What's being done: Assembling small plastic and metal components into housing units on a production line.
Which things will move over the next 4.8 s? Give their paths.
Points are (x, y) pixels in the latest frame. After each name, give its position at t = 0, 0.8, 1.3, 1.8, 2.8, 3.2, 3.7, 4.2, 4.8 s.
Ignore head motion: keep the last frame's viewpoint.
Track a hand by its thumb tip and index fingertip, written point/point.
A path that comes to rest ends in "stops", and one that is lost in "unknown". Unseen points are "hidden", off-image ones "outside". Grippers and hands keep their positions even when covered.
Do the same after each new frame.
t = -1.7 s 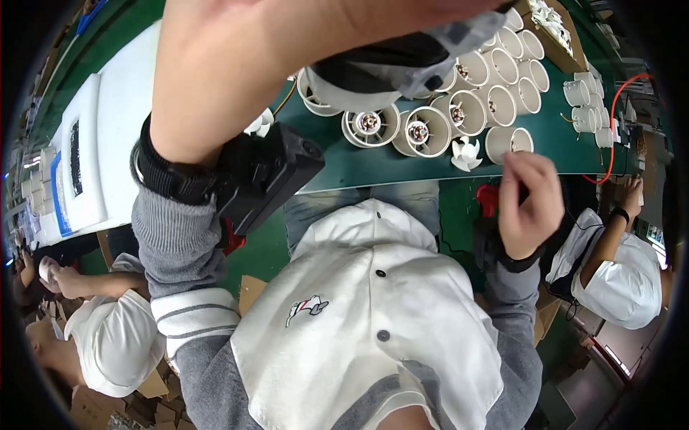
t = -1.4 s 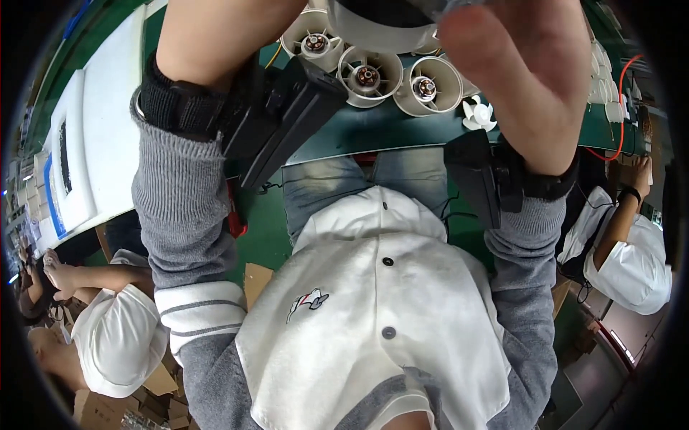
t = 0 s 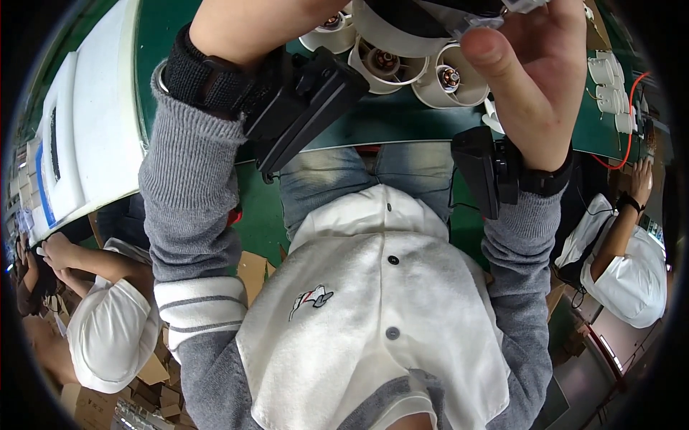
hanging translucent dispenser bottle with black tape: (420, 17) (424, 18) hidden hidden hidden outside stops
white fan impeller: (238, 78) (238, 78) (238, 78) (250, 81) (411, 79) (395, 79) (375, 80) (355, 82) (355, 82)
white fan impeller: (492, 116) (492, 116) (488, 121) (483, 119) (461, 95) (435, 101) (430, 90) stops

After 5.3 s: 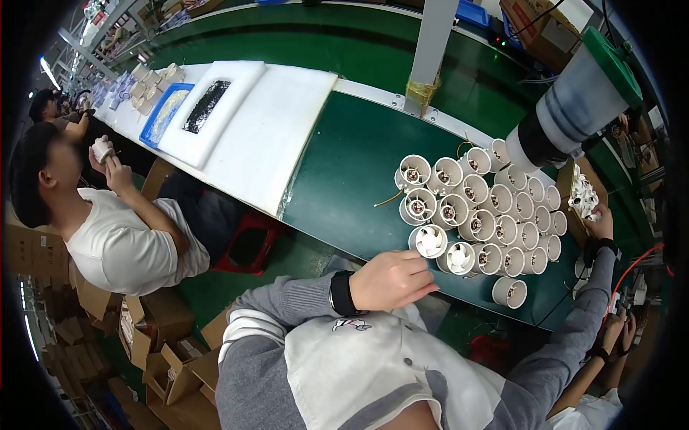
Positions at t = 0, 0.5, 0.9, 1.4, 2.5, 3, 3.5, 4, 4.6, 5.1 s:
bunch of white fan impellers: (589, 211) (595, 259) (492, 316) (345, 199) hidden hidden hidden hidden hidden hidden
white fan impeller: hidden hidden hidden hidden (326, 186) (333, 179) (325, 208) (415, 168) (414, 181) (414, 169)
white fan impeller: hidden hidden hidden hidden (372, 211) (366, 216) (385, 233) (427, 205) (418, 208) (423, 204)
left hand: (430, 290)/(428, 280) (419, 303)/(424, 294) (458, 328)/(483, 285) (330, 199)/(333, 177) (312, 190)/(326, 186) (316, 182)/(329, 174) (316, 220)/(327, 190) (405, 163)/(423, 159) (425, 178)/(426, 174) (361, 204)/(367, 193)
right hand: (588, 221)/(595, 213) (588, 256)/(601, 250) (468, 330)/(492, 311) (334, 213)/(341, 186) (371, 225)/(371, 213) (382, 226)/(378, 215) (369, 274)/(375, 244) (430, 220)/(437, 205) (422, 217)/(427, 213) (399, 234)/(399, 224)

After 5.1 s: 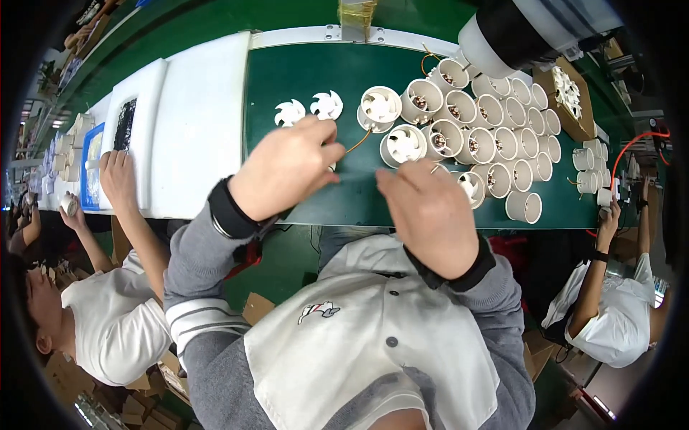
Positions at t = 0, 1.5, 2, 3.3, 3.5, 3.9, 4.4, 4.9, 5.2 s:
white fan impeller: hidden (270, 177) (327, 102) (417, 95) stops
white fan impeller: hidden (363, 170) (467, 185) (439, 144) (448, 140) stops
white fan impeller: (290, 113) (290, 113) (290, 113) (290, 113) (290, 113) (287, 139) (273, 152) (251, 213) (300, 214)
white fan impeller: (326, 105) (326, 105) (326, 105) (326, 105) (326, 105) (324, 97) (318, 123) (311, 156) (396, 221)
left hand: (330, 171)/(333, 156) (258, 193)/(262, 160) (314, 110)/(317, 87) (405, 76)/(417, 68) (306, 104)/(311, 91) (273, 147)/(286, 143) (263, 158)/(274, 144) (237, 234)/(241, 182) (284, 237)/(288, 186)
right hand: (391, 192)/(388, 181) (378, 181)/(352, 151) (469, 205)/(474, 180) (445, 152)/(444, 144) (460, 167)/(452, 150) (327, 115)/(324, 95) (329, 153)/(325, 151) (314, 182)/(314, 156) (403, 247)/(378, 191)

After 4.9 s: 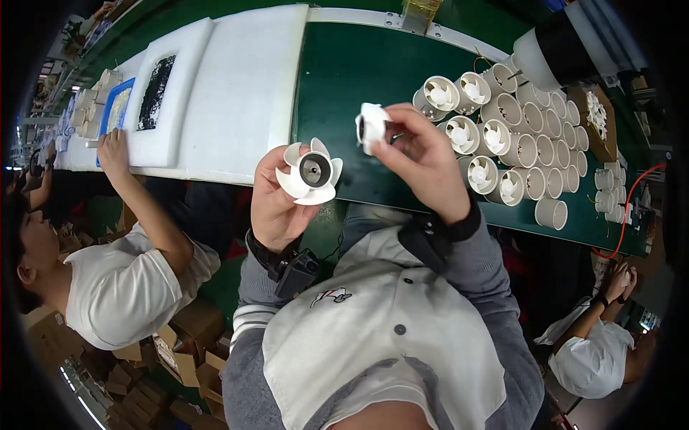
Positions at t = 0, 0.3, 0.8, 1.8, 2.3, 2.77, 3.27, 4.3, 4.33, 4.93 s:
white fan impeller: (310, 172) (365, 177) (525, 189) hidden hidden hidden hidden hidden hidden hidden
white fan impeller: (371, 128) (459, 199) (549, 204) (517, 186) (522, 185) (515, 182) hidden hidden hidden (535, 185)
bunch of white fan impellers: hidden hidden hidden hidden hidden hidden hidden (572, 108) (572, 108) (617, 110)
bunch of white fan impellers: hidden hidden hidden hidden hidden hidden hidden (582, 121) (582, 120) (627, 133)
left hand: (288, 195)/(298, 141) (344, 201)/(354, 149) (507, 200)/(523, 190) (517, 151)/(515, 149) (514, 147)/(510, 146) (515, 151)/(512, 150) (613, 159)/(612, 150) (566, 113)/(574, 102) (567, 113)/(575, 101) (619, 116)/(616, 93)
right hand: (372, 154)/(372, 130) (466, 224)/(442, 169) (551, 221)/(562, 203) (524, 188)/(530, 184) (524, 185)/(533, 181) (521, 185)/(524, 187) (606, 146)/(607, 135) (577, 118)/(577, 107) (577, 117)/(578, 106) (621, 127)/(626, 120)

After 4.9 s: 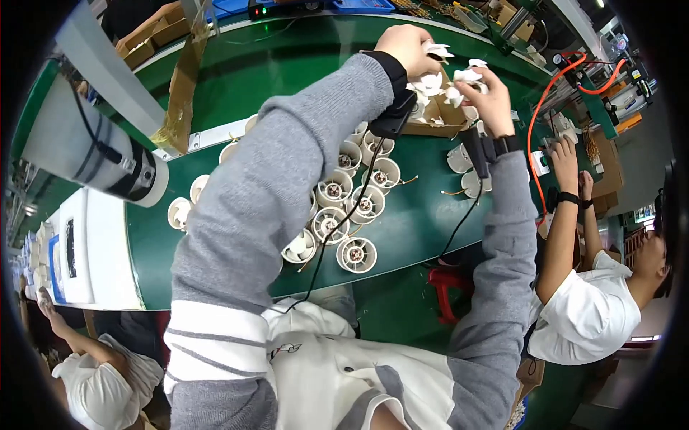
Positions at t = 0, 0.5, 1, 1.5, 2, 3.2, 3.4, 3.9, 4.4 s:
bunch of white fan impellers: (431, 69) (179, 260) (169, 228) (155, 221) hidden hidden hidden hidden hidden
bunch of white fan impellers: (466, 84) (348, 288) (187, 268) (174, 259) hidden hidden hidden hidden hidden
white fan impeller: hidden hidden hidden hidden (149, 258) (129, 298) (139, 290) (214, 182) (249, 186)
white fan impeller: hidden hidden hidden hidden (195, 271) (181, 285) (205, 294) (319, 190) (318, 196)
left hand: (433, 74)/(423, 52) (192, 263)/(187, 233) (169, 229)/(166, 214) (160, 226)/(153, 206) (162, 262)/(161, 251) (141, 307)/(133, 274) (149, 299)/(144, 266) (226, 177)/(232, 158) (241, 185)/(255, 177)
right hand: (453, 84)/(460, 70) (341, 306)/(348, 282) (185, 280)/(181, 265) (183, 271)/(174, 247) (199, 276)/(190, 264) (184, 294)/(173, 270) (210, 306)/(197, 272) (327, 197)/(326, 173) (321, 202)/(318, 187)

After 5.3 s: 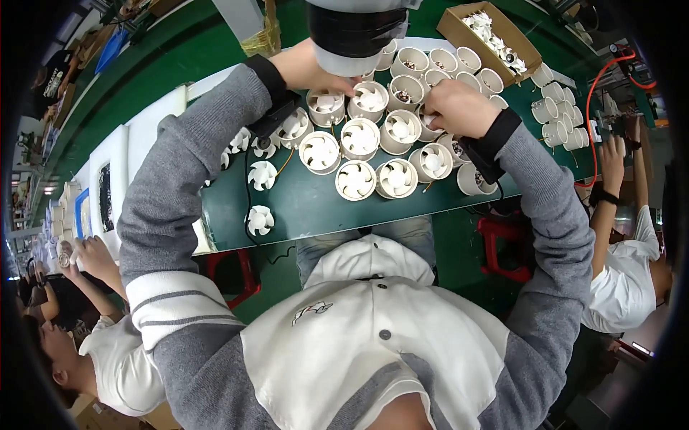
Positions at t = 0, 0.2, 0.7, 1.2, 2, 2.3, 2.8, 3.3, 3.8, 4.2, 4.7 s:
white fan impeller: (259, 220) (259, 220) (260, 212) (256, 206) (250, 197) (241, 179) (317, 110) (365, 75) (360, 73) hidden hidden
white fan impeller: (262, 174) (262, 174) (262, 173) (280, 185) (315, 208) (364, 223) (411, 91) (405, 99) (405, 99) (409, 98) (405, 88)
left hand: (347, 97)/(351, 83) (294, 80)/(295, 66) (261, 224)/(263, 211) (227, 213)/(226, 208) (242, 208)/(240, 196) (229, 192)/(227, 156) (334, 45)/(341, 35) (353, 73)/(356, 66) (348, 72)/(356, 64) (345, 69)/(353, 67) (303, 54)/(302, 41)
right hand: (433, 124)/(431, 113) (440, 119)/(438, 109) (279, 200)/(272, 192) (261, 183)/(255, 179) (327, 216)/(302, 177) (379, 236)/(368, 193) (420, 88)/(414, 73) (412, 97)/(405, 87) (411, 100)/(405, 88) (410, 95)/(406, 85) (413, 94)/(407, 83)

